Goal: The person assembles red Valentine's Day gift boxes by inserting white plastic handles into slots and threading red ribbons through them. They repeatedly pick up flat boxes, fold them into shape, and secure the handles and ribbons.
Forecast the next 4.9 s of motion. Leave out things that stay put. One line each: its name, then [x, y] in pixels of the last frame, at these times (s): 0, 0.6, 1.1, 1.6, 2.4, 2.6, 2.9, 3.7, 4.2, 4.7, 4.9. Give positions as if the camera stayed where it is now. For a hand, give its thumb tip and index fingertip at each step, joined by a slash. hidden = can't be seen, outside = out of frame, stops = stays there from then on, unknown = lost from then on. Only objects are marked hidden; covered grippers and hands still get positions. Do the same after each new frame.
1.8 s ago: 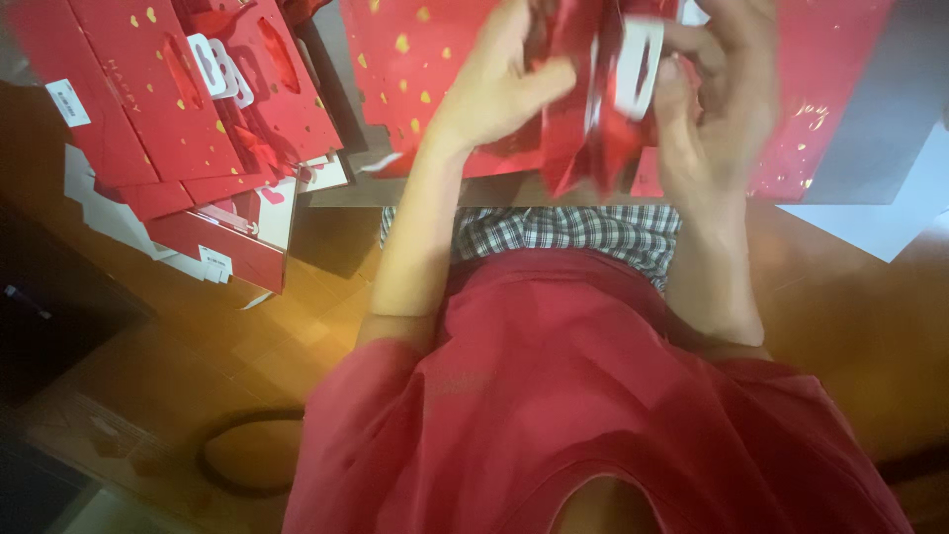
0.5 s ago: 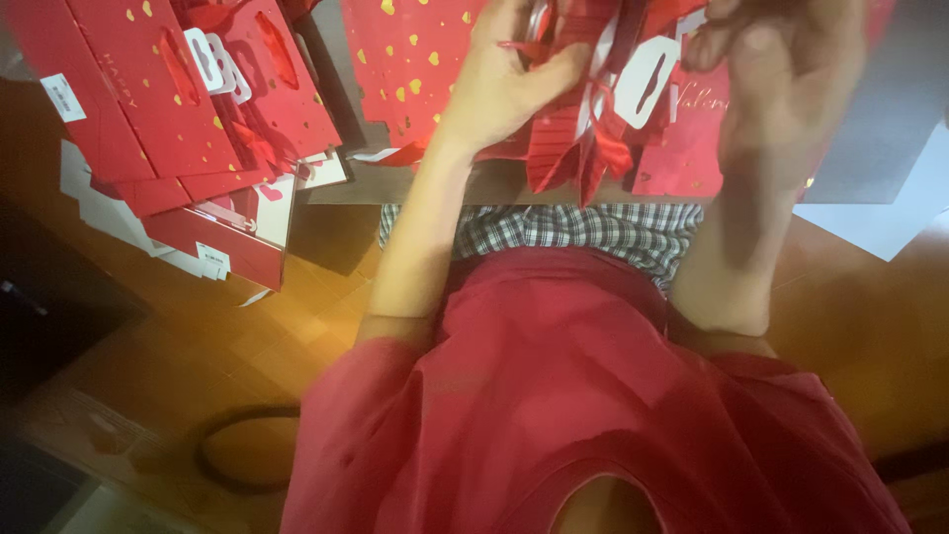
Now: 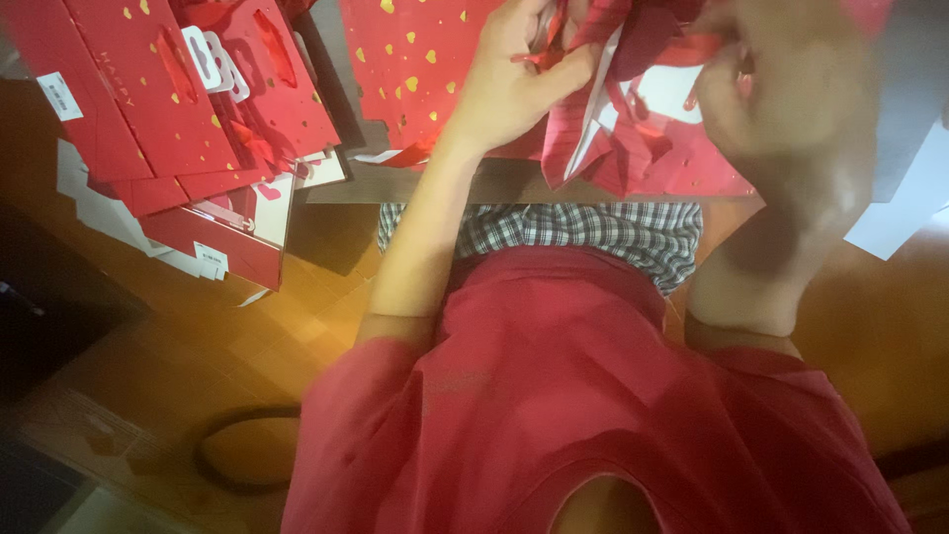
red Valentine's gift bag with gold hearts: [586, 96] [571, 102] [592, 97] [593, 98] [599, 105] [598, 104] [608, 105] [586, 84] [588, 87] [594, 81] [599, 82]
bunch of red and white ribbons with heart tag: [541, 56] [519, 45] [417, 157] [429, 157] [413, 176] [414, 178] [417, 178] [484, 168] [495, 170] [408, 188] [415, 189]
left hand: [588, 52]/[577, 22] [574, 45]/outside [587, 36]/outside [591, 22]/outside [608, 36]/outside [605, 27]/outside [611, 45]/[602, 36] [565, 10]/[569, 1] [563, 72]/[579, 26] [596, 106]/[586, 56] [598, 94]/[585, 65]
right hand: [743, 66]/[713, 50] [841, 50]/[829, 13] [673, 33]/[672, 7] [673, 28]/[656, 12] [649, 53]/[650, 33] [658, 51]/[644, 29] [657, 35]/[654, 14] [648, 96]/[638, 63] [651, 73]/[643, 62] [670, 77]/[642, 60] [667, 72]/[643, 59]

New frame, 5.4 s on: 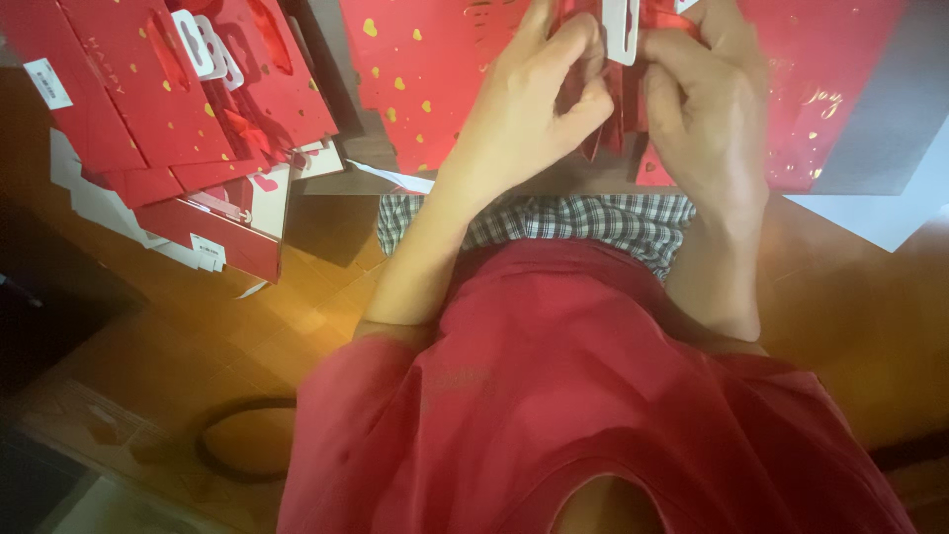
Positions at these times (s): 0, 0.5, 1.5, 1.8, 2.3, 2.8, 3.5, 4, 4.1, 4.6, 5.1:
red Valentine's gift bag with gold hearts: [611, 82] [607, 88] [439, 64] [439, 64] [439, 64] [439, 64] [504, 69] [497, 37] [497, 37] [514, 57] [527, 78]
bunch of red and white ribbons with heart tag: [412, 182] [476, 185] [550, 114] [550, 88] [594, 71] [636, 55] [699, 135] [723, 214] [681, 168] [655, 226] [659, 191]
left hand: [598, 88]/[582, 69] [596, 91]/[572, 80] outside/[566, 15] [441, 38]/outside [599, 194]/outside [571, 106]/outside [572, 12]/outside [575, 119]/[565, 97] [589, 119]/[579, 105] outside outside
right hand: [673, 79]/[644, 56] [673, 86]/[636, 61] [654, 35]/[645, 0] [603, 61]/[602, 37] [603, 61]/[609, 57] [713, 5]/outside outside/[931, 64] outside/[926, 126] [836, 71]/[781, 101] [690, 305]/[674, 316] [691, 94]/[678, 101]

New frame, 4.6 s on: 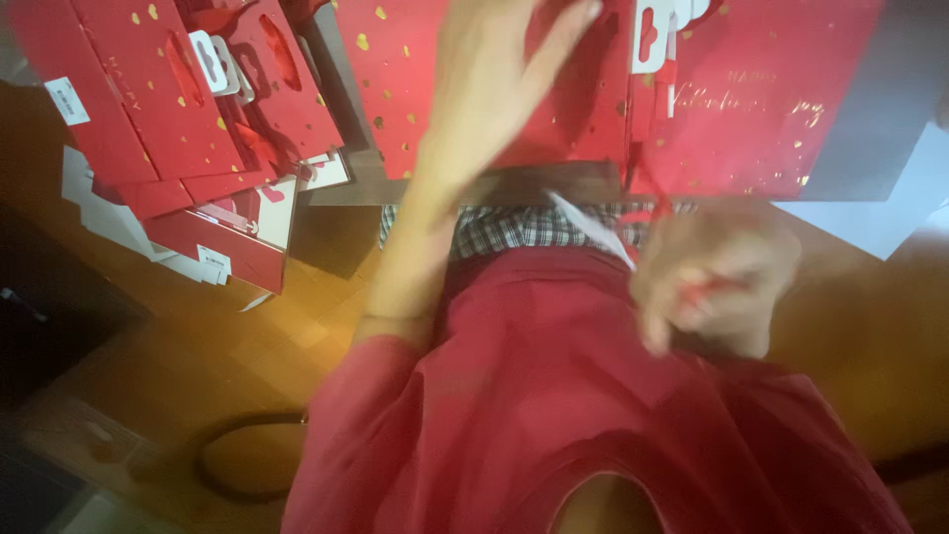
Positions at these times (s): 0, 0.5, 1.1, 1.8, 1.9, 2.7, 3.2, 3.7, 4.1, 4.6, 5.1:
red Valentine's gift bag with gold hearts: [512, 74] [524, 94] [549, 161] [774, 110] stops
red Valentine's gift bag with gold hearts: hidden hidden [482, 77] [482, 77] [482, 77] [539, 93] [545, 94] [545, 88] [539, 82] [537, 83] [549, 91]
bunch of red and white ribbons with heart tag: [645, 230] [649, 200] [703, 201] [655, 191] [656, 176] [656, 189] [657, 189] [654, 185] [633, 170] [631, 171] [636, 178]
left hand: [587, 18]/outside [576, 22]/outside [605, 129]/[601, 72] [677, 34]/outside [665, 49]/outside [581, 26]/outside [584, 52]/outside [599, 75]/[590, 63] [582, 84]/[574, 60] [572, 79]/[565, 66] [581, 9]/outside
right hand: [679, 303]/[665, 315] [677, 110]/[666, 116] [750, 167]/[725, 147] [760, 192]/[722, 198] [771, 122]/[736, 149] [649, 61]/[658, 61] [672, 50]/[673, 62] [650, 113]/[643, 71] [623, 106]/[624, 77] [627, 93]/[622, 71] [640, 90]/[633, 44]

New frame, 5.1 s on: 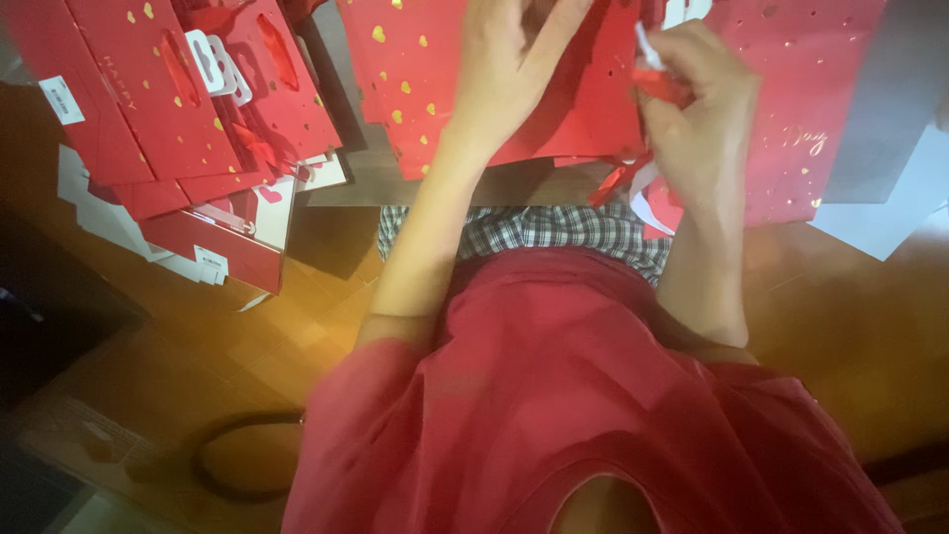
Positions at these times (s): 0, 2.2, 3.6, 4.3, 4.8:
red Valentine's gift bag with gold hearts: [549, 89] [548, 88] [560, 83] [570, 91] [584, 92]
bunch of red and white ribbons with heart tag: [638, 178] [653, 164] [656, 174] [639, 174] [643, 173]
left hand: [580, 5]/outside outside/[544, 2] [545, 24]/outside [584, 62]/[587, 50] [597, 69]/[592, 52]
right hand: [642, 88]/[634, 41] outside [654, 65]/[653, 39] [633, 81]/[640, 55] [622, 62]/[631, 41]

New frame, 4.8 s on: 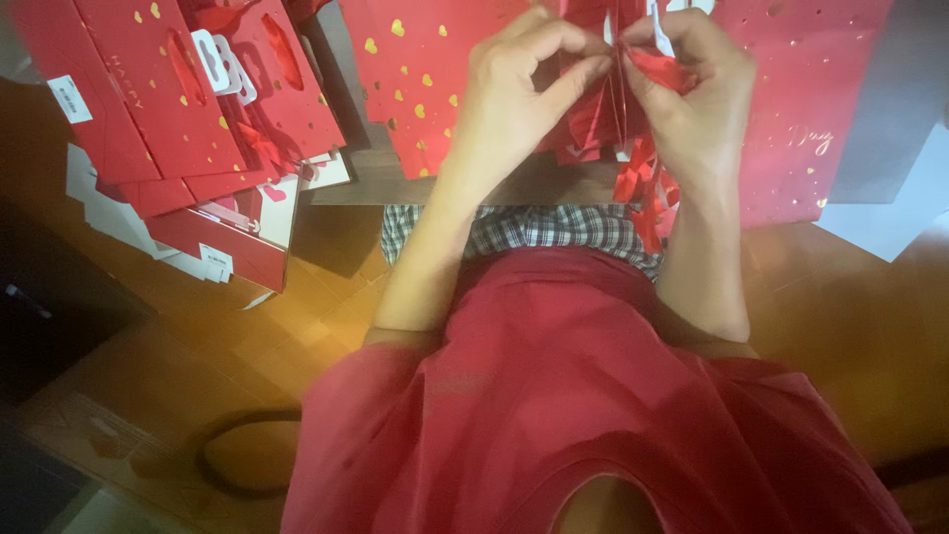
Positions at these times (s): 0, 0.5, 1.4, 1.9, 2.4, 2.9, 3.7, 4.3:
red Valentine's gift bag with gold hearts: [586, 89] [591, 90] [583, 79] [572, 81] [563, 89] [555, 88] [555, 86] [799, 138]
bunch of red and white ribbons with heart tag: [645, 171] [647, 171] [645, 173] [646, 174] [647, 174] [657, 159] [668, 181] hidden
left hand: [598, 65]/[594, 48] [603, 67]/[591, 44] [586, 93]/[561, 85] [576, 102]/[556, 97] [577, 71]/[558, 73] [585, 43]/[537, 80] [574, 39]/[568, 58] [593, 38]/outside
right hand: [624, 59]/[633, 37] [626, 63]/[636, 40] [619, 88]/[612, 60] [615, 87]/[610, 65] [628, 88]/[616, 65] [657, 20]/outside [706, 138]/[710, 85] [823, 144]/[853, 90]

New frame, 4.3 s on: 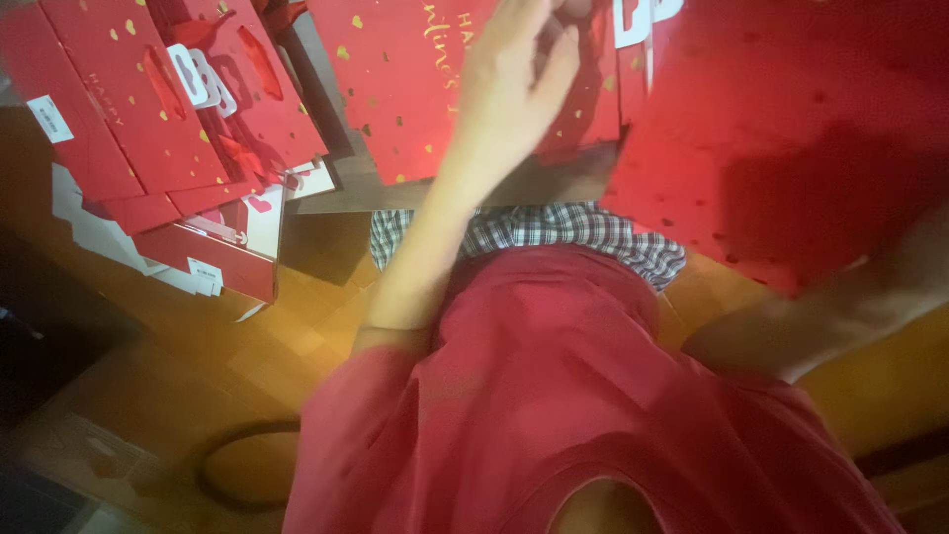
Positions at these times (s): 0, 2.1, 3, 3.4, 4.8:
red Valentine's gift bag with gold hearts: [786, 126] [788, 70] stops
red Valentine's gift bag with gold hearts: [445, 74] [445, 80] [546, 103] [545, 104] [537, 97]
bunch of red and white ribbons with heart tag: hidden [641, 177] [660, 175] [652, 168] [643, 155]
left hand: [579, 32]/outside [592, 4]/outside [590, 40]/[584, 39] [591, 42]/[588, 22] [561, 15]/[567, 5]
right hand: [812, 134]/[840, 79] [633, 76]/[633, 31] [667, 85]/[655, 26] [641, 43]/[633, 3] [604, 5]/outside

